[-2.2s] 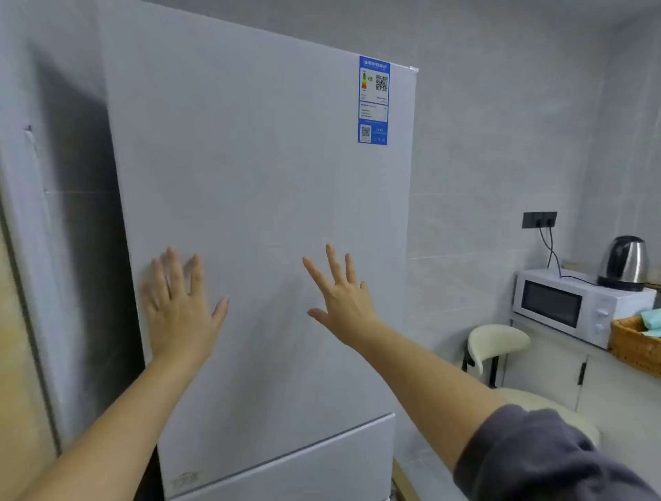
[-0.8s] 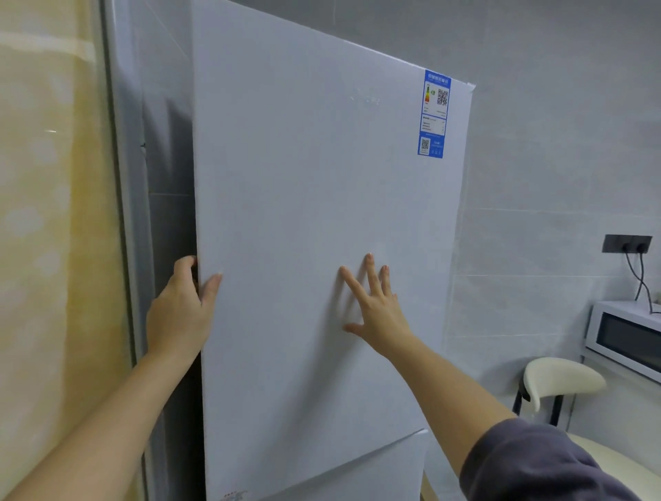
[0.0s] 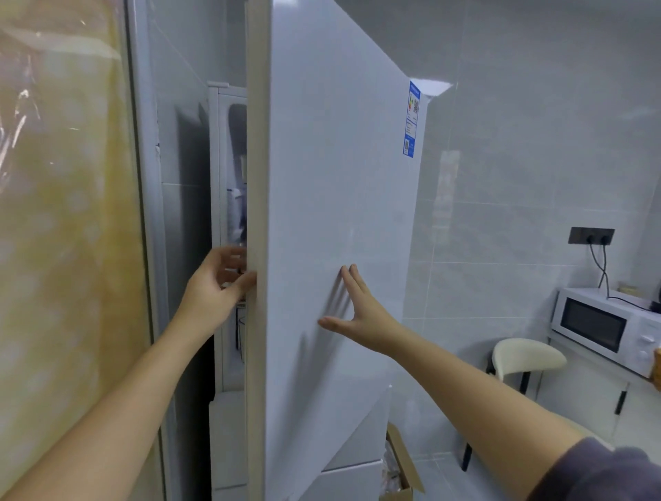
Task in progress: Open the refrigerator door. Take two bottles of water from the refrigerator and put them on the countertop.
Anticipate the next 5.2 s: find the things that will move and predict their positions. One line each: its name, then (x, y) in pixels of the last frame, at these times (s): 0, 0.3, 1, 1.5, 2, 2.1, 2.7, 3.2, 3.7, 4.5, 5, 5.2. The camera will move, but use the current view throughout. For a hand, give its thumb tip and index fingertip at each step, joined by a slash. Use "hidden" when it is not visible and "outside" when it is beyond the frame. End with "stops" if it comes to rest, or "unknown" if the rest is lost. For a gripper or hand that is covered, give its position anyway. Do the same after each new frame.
white upper refrigerator door: (341, 258) (349, 257) (386, 276) (412, 275) (443, 275) (452, 274) (490, 269) (496, 265) (502, 260) (504, 258) (507, 259) (511, 264)
left hand: (257, 270)/(249, 251) (282, 278)/(282, 268) (345, 304)/(346, 297) (362, 386)/(354, 391) (428, 402)/(412, 413) (446, 405)/(427, 414) (527, 406)/(515, 404) (522, 372)/(490, 367) (548, 362)/(523, 361) (522, 348)/(503, 343) (513, 359)/(497, 348) (511, 362)/(497, 340)
right hand: (319, 320)/(345, 266) (326, 321)/(361, 269) (373, 356)/(387, 295) (458, 368)/(442, 339) (544, 371)/(525, 352) (566, 372)/(545, 356) (658, 362)/(630, 359) (638, 370)/outside (645, 371)/outside (592, 360)/(638, 340) (591, 362)/(637, 341) (593, 377)/(623, 338)

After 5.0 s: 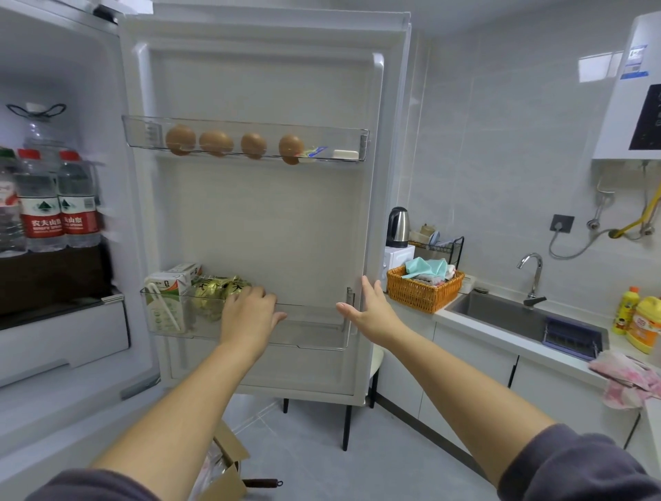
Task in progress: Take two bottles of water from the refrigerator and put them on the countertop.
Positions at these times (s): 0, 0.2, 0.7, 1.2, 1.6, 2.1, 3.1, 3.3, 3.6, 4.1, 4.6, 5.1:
white upper refrigerator door: (265, 219) (80, 205) stops
left hand: (282, 319)/(267, 312) (280, 322)/(266, 305) (236, 363)/(214, 312) (64, 391)/(25, 344) outside outside outside outside outside outside outside outside
right hand: (337, 303)/(364, 274) (338, 315)/(355, 275) (311, 338)/(316, 293) (164, 361)/(160, 313) (61, 342)/(60, 297) outside outside outside outside outside (15, 274)/(44, 258) (34, 279)/(65, 263)

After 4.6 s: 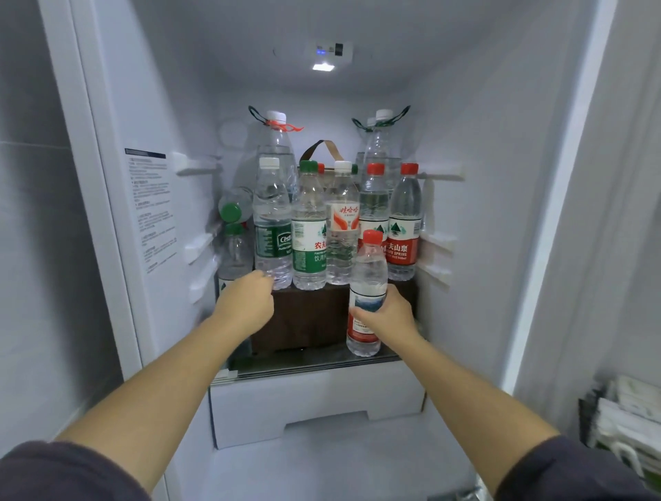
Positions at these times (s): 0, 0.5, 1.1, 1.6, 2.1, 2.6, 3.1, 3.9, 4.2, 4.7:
red-capped water bottle: (367, 295) (377, 299) (375, 299) (374, 297) (373, 296) (373, 297) (374, 296) (390, 322) (443, 383) outside
green-capped water bottle: (236, 207) (236, 207) (243, 201) (235, 205) (263, 258) (282, 309) (282, 304) (305, 320) (336, 368) outside
left hand: (263, 288)/(268, 290) (258, 284)/(259, 278) (226, 216)/(229, 194) (220, 207)/(220, 194) (273, 212)/(254, 202) (294, 259)/(277, 244) (307, 310)/(261, 287) (328, 350)/(298, 328) (365, 421)/(332, 381) outside
right hand: (349, 309)/(370, 290) (360, 314)/(383, 297) (359, 315)/(381, 298) (358, 314)/(381, 297) (357, 314)/(381, 298) (358, 315)/(381, 298) (357, 317)/(382, 295) (357, 351)/(384, 319) (400, 427)/(429, 387) outside

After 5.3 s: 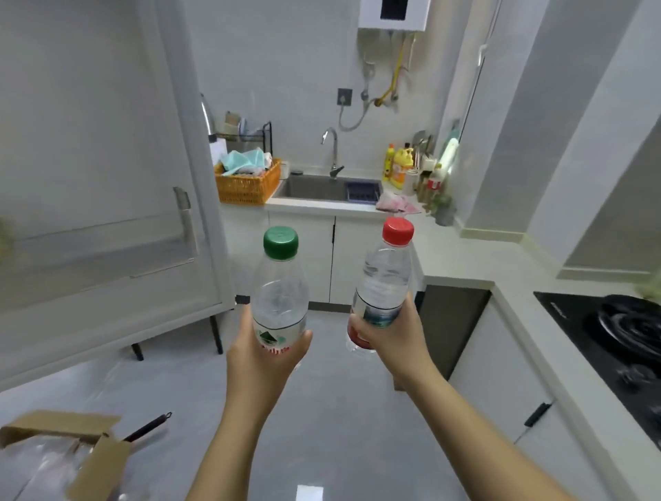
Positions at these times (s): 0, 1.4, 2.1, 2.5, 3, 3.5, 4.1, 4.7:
red-capped water bottle: (381, 285) (520, 211) (532, 208) (519, 216) (511, 223) (521, 222) (532, 222) (535, 220)
green-capped water bottle: (279, 300) (476, 202) (496, 199) (487, 207) (488, 214) (502, 213) (514, 218) (518, 217)
left hand: (308, 338)/(280, 307) (479, 232)/(467, 218) (496, 228)/(488, 215) (486, 235)/(479, 224) (488, 241)/(481, 229) (499, 241)/(496, 231) (507, 243)/(499, 240) (513, 242)/(505, 240)
right hand: (350, 317)/(374, 286) (498, 231)/(518, 217) (514, 230)/(529, 221) (503, 239)/(516, 230) (495, 244)/(506, 239) (503, 243)/(513, 241) (518, 242)/(525, 247) (527, 243)/(532, 248)

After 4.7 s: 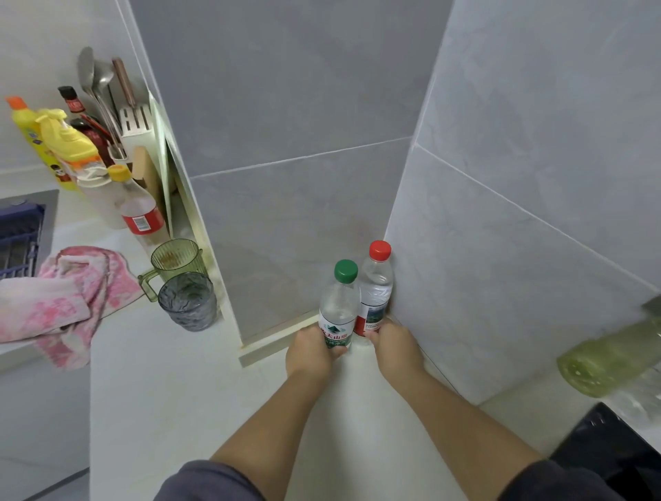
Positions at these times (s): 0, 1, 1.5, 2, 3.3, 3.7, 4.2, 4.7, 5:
left hand: (344, 346)/(329, 338) (342, 351)/(318, 344) (331, 374)/(295, 351) outside/(142, 446) unknown
right hand: (371, 329)/(381, 331) (360, 338)/(368, 335) (362, 345)/(377, 322) (265, 481)/(282, 384) unknown

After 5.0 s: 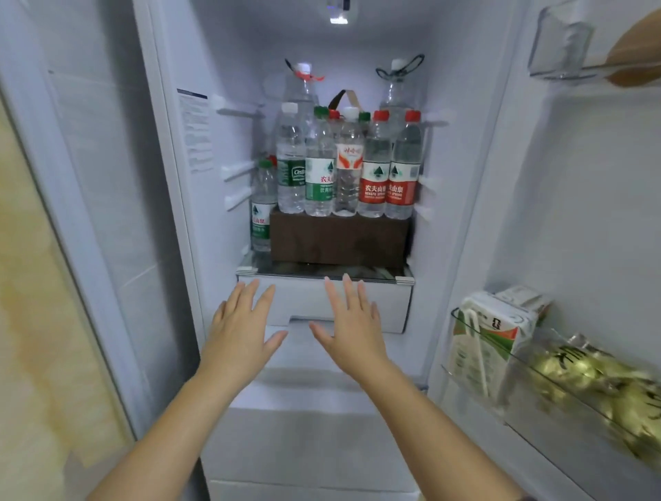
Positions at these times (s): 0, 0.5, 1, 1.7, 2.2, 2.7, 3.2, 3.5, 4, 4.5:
green-capped water bottle: (263, 207) (263, 207) (259, 206) (247, 190) (282, 216) (288, 216) (343, 217) (363, 222) (364, 224) (368, 224)
red-capped water bottle: (273, 160) (273, 160) (273, 160) (273, 160) (273, 160) (273, 160) (273, 160) (273, 160) (258, 191) (261, 190)
left hand: (287, 324)/(269, 279) (268, 206)/(268, 182) (266, 179)/(268, 161) (256, 155)/(259, 145) (299, 180)/(300, 177) (297, 172)/(297, 171) (267, 218)/(284, 212) (265, 216)/(283, 211) (270, 167)/(268, 153) (273, 170)/(271, 150)
right hand: (312, 320)/(328, 276) (323, 242)/(329, 211) (327, 237)/(327, 207) (328, 238)/(329, 207) (328, 240)/(329, 207) (283, 239)/(303, 231) (332, 235)/(354, 229) (351, 240)/(374, 234) (350, 243)/(373, 235) (356, 243)/(377, 234)

